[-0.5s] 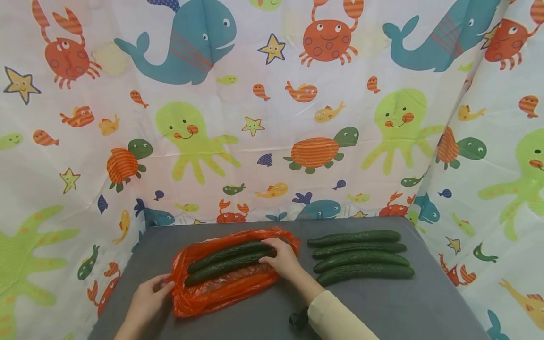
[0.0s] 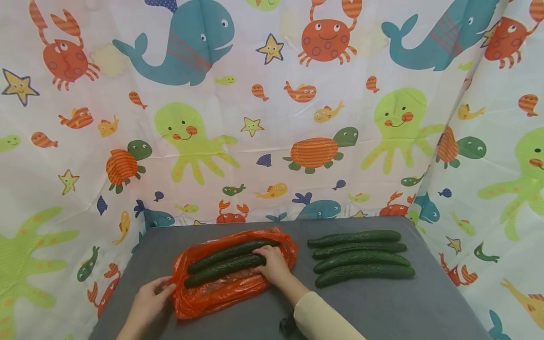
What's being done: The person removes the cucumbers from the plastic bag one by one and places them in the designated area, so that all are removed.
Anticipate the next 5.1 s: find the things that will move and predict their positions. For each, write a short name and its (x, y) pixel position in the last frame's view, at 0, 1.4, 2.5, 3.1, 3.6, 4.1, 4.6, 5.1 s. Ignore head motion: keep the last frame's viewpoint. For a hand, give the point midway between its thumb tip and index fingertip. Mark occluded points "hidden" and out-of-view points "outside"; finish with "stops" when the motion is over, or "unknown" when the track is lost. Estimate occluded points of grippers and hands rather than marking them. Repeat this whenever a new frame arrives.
green cucumber: (228, 266) (268, 250) (366, 282) stops
right hand: (256, 258) (299, 243) (389, 278) (390, 282) (362, 255) (307, 241) (266, 249) (263, 245)

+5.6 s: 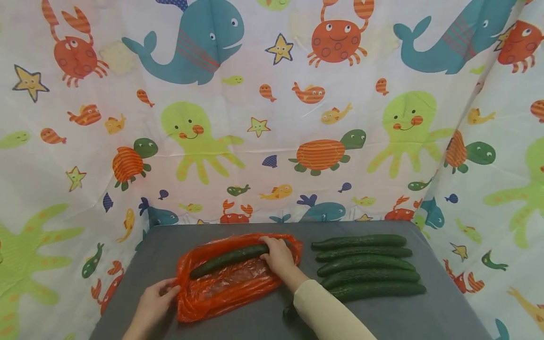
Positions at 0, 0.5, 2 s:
green cucumber: (236, 256) (233, 254) (304, 258)
right hand: (262, 246) (261, 243) (333, 252)

